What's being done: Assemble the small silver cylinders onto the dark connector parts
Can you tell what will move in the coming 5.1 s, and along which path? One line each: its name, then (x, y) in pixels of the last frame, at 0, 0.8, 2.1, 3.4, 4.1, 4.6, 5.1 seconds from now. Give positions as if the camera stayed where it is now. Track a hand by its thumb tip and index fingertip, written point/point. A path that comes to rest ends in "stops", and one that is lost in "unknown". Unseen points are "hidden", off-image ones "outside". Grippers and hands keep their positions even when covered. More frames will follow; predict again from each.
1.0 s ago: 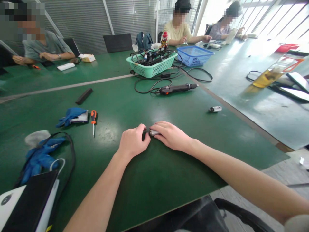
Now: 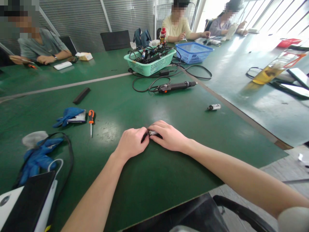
plain silver cylinder: (153, 133) (153, 134) (153, 134) (153, 134) (154, 134) (152, 135) (175, 102)
right hand: (152, 137)/(147, 132) (152, 138)/(148, 132) (152, 138)/(148, 133) (153, 138)/(148, 133) (153, 138)/(148, 133) (155, 138)/(147, 133) (179, 105)/(174, 104)

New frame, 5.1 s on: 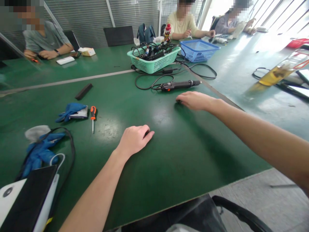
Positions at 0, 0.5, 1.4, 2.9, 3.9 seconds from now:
plain silver cylinder: (179, 101) (212, 102) (148, 120) (154, 120) (155, 120)
silver cylinder with dark connector end: hidden hidden hidden (154, 128) (158, 133)
left hand: (152, 132)/(147, 135) (152, 132)/(147, 135) (142, 133)/(143, 132) (148, 130)/(149, 121) (146, 134)/(148, 119)
right hand: (183, 104)/(177, 102) (214, 105)/(209, 101) (146, 129)/(144, 120) (160, 131)/(152, 126) (160, 135)/(154, 132)

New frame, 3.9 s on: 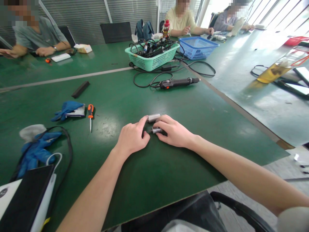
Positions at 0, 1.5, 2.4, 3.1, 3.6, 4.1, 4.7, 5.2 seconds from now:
plain silver cylinder: (154, 117) (152, 115) (151, 116) (152, 113) (152, 113) (152, 113) (152, 113) (144, 104)
left hand: (144, 132)/(147, 117) (148, 132)/(150, 127) (149, 133)/(149, 131) (150, 135)/(148, 136) (150, 135)/(148, 136) (150, 135)/(148, 136) (149, 135)/(149, 135) (147, 135)/(147, 135)
right hand: (159, 133)/(153, 130) (156, 135)/(153, 126) (157, 134)/(153, 131) (156, 136)/(153, 132) (156, 136)/(152, 132) (156, 136)/(152, 131) (152, 119)/(148, 114) (146, 106)/(143, 103)

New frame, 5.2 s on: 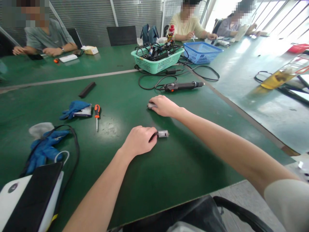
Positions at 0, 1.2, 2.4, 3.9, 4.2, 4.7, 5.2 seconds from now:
plain silver cylinder: (152, 106) (156, 116) stops
silver cylinder with dark connector end: (162, 134) (164, 133) (169, 132) stops
right hand: (153, 108)/(150, 105) (164, 134)/(161, 127) (165, 137)/(162, 132) stops

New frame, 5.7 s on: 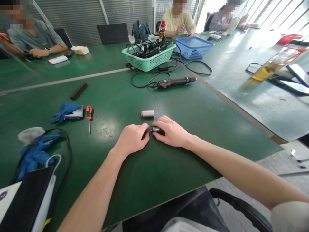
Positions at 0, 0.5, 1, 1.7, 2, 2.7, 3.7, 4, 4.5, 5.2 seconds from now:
plain silver cylinder: (147, 113) (147, 113) (147, 113) (147, 113) (147, 113) (147, 113) (153, 131) stops
silver cylinder with dark connector end: (154, 130) (154, 130) (154, 130) (167, 121) (209, 104) (213, 103) stops
right hand: (155, 134)/(152, 129) (155, 133)/(152, 129) (155, 134)/(152, 128) (172, 124)/(164, 123) (209, 105)/(203, 103) (180, 112)/(175, 105) (152, 136)/(147, 130) stops

